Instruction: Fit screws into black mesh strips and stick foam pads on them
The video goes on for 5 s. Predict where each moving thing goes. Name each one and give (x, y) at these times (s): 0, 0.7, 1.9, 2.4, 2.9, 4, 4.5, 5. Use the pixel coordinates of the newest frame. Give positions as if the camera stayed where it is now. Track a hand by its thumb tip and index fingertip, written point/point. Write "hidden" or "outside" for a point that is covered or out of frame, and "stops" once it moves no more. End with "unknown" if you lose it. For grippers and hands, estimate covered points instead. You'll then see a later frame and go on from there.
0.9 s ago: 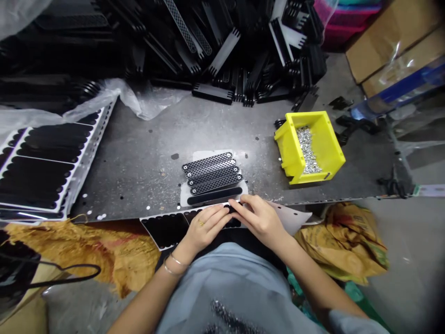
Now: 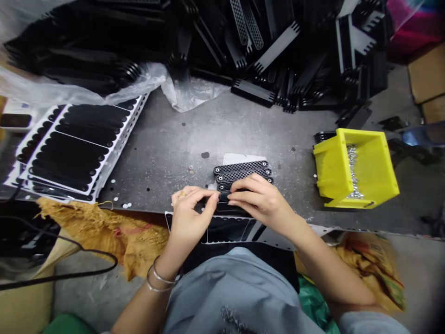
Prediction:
white backing sheet with black foam pads: (247, 230) (247, 230) (247, 230) (247, 230) (247, 230) (247, 230) (266, 225) (276, 218)
left hand: (216, 195)/(218, 199) (218, 192)/(214, 199) (208, 196)/(210, 195) (214, 185)/(217, 189) (217, 184)/(214, 191) (266, 207)/(273, 201) (234, 227)/(248, 225) (242, 234)/(248, 237)
right hand: (233, 202)/(228, 202) (270, 192)/(264, 190) (245, 193)/(232, 185) (231, 192)/(224, 193) (268, 182)/(264, 182) (284, 209)/(279, 201) (262, 223)/(258, 210) (281, 249)/(282, 249)

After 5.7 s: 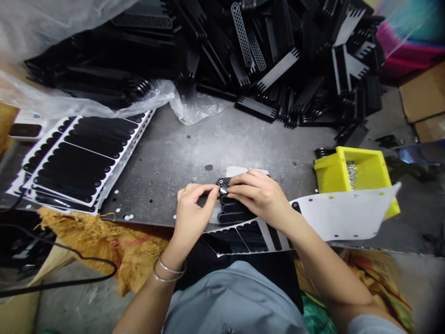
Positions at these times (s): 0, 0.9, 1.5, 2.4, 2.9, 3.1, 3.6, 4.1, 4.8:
set of five black mesh strips: (240, 203) (240, 203) (240, 203) (240, 203) (240, 203) (240, 203) (240, 203) (273, 209) (248, 197)
white backing sheet with black foam pads: (286, 225) (286, 225) (286, 246) (263, 247) stops
black foam pad: (241, 209) (241, 209) (241, 209) (241, 209) (241, 209) (241, 209) (241, 209) (271, 214) hidden
black foam pad: (236, 201) (236, 201) (236, 201) (236, 201) (236, 201) (236, 201) (236, 201) (271, 202) hidden
black foam pad: (240, 191) (241, 188) (238, 190) (238, 190) (238, 190) (238, 190) (238, 190) (272, 193) hidden
black foam pad: hidden hidden (278, 243) (247, 184) (235, 181) (237, 181) (242, 179) (274, 185) hidden
left hand: (216, 190)/(219, 191) (219, 187)/(217, 193) (268, 253)/(280, 240) (215, 193)/(217, 185) (214, 177)/(219, 180) (218, 178)/(217, 183) (217, 178)/(214, 184) (273, 236)/(269, 177) (260, 260)/(261, 228)
right hand: (230, 193)/(226, 195) (270, 183)/(266, 186) (299, 250)/(292, 251) (248, 187)/(236, 177) (227, 184)/(221, 185) (234, 186)/(228, 184) (264, 178)/(258, 178) (291, 248)/(314, 184) (302, 251)/(295, 242)

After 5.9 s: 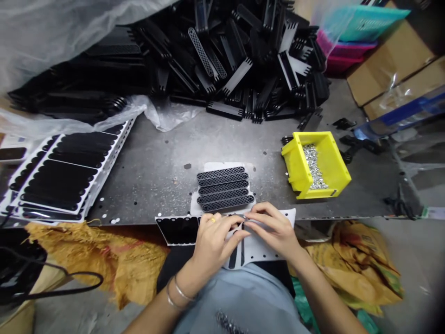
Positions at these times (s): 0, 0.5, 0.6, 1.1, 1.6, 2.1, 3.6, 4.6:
white backing sheet with black foam pads: (236, 239) (234, 235) (236, 234) (236, 232) stops
black foam pad: hidden hidden hidden (288, 231) (223, 210) stops
left hand: (245, 230)/(243, 222) (225, 227)/(230, 227) (225, 226)/(227, 224) (237, 228)/(238, 225) (197, 208)/(201, 213) (203, 206)/(201, 216) (192, 201)/(197, 199) (197, 197)/(195, 205)
right hand: (252, 223)/(246, 216) (265, 248)/(265, 245) (261, 245)/(260, 231) (288, 213)/(283, 204) (211, 213)/(205, 211) (246, 201)/(241, 201) (210, 206)/(206, 204) (246, 195)/(238, 195)

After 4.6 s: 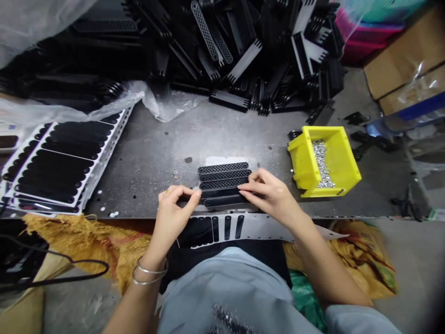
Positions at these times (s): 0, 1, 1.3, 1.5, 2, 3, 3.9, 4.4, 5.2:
white backing sheet with black foam pads: (247, 227) (247, 227) (247, 227) (247, 227) (247, 227) (251, 252) (238, 237) (234, 231) (234, 231)
black foam pad: hidden (216, 187) (215, 186) (216, 185) (220, 185) (225, 187) stops
black foam pad: hidden hidden hidden hidden hidden hidden (235, 303) (213, 178) (220, 174)
left hand: (198, 193)/(196, 201) (194, 185)/(199, 187) (198, 186)/(200, 191) (199, 186)/(200, 192) (199, 185)/(199, 191) (213, 241)/(216, 241) (212, 227)/(215, 233) (195, 178)/(199, 178) (201, 177)/(201, 181)
right hand: (249, 193)/(241, 193) (210, 193)/(206, 191) (208, 191)/(204, 190) (222, 193)/(218, 184) (245, 185)/(239, 185) (195, 230)/(199, 190) (250, 267)/(243, 271) (213, 184)/(207, 182) (249, 176)/(243, 175)

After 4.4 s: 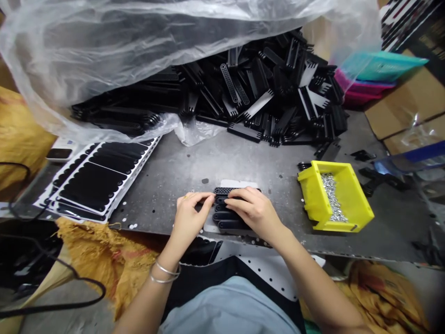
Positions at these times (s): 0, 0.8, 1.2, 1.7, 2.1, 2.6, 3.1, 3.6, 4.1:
white backing sheet with black foam pads: (247, 255) (247, 255) (247, 255) (247, 255) (247, 255) (246, 263) (238, 263) stops
black foam pad: (233, 199) (239, 197) (244, 198) (243, 197) (250, 202) stops
black foam pad: hidden hidden hidden hidden hidden (276, 298) (279, 207) (231, 196) (232, 195)
left hand: (212, 197)/(215, 197) (217, 196)/(217, 200) (220, 197)/(217, 202) (220, 194)/(218, 198) (212, 231)/(206, 229) (200, 244)/(203, 247) (251, 235)/(246, 189) (212, 194)/(219, 193) (219, 193)/(218, 197)
right hand: (229, 205)/(223, 202) (263, 200)/(257, 199) (262, 200)/(257, 201) (260, 200)/(256, 200) (303, 222)/(297, 211) (263, 319)/(262, 296) (266, 203)/(260, 186) (226, 201)/(224, 202) (238, 198)/(234, 195)

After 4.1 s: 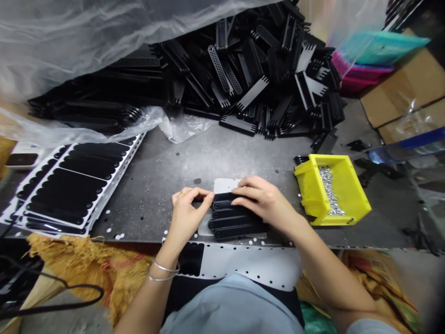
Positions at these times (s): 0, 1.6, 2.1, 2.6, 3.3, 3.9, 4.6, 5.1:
set of five black mesh strips: (236, 216) (112, 287) hidden hidden hidden hidden hidden hidden
black mesh strip: hidden hidden hidden hidden (237, 233) (233, 242) (242, 232) (242, 233)
black mesh strip: hidden hidden hidden hidden (262, 221) (233, 222) (241, 222) (241, 226)
black mesh strip: hidden hidden hidden hidden hidden (242, 204) (244, 212) (243, 216)
black mesh strip: hidden hidden hidden hidden (268, 192) (268, 192) (264, 191) (225, 203)
black mesh strip: hidden hidden hidden hidden (203, 173) (203, 173) (203, 173) (198, 166)
left hand: (212, 195)/(213, 199) (125, 265)/(130, 260) unknown
right hand: (234, 200)/(229, 197) (281, 235)/(269, 219) (228, 145)/(222, 137) (204, 121)/(201, 105) (257, 224)/(251, 207) (235, 224)/(232, 208) (270, 205)/(257, 192) (258, 196)/(241, 193)

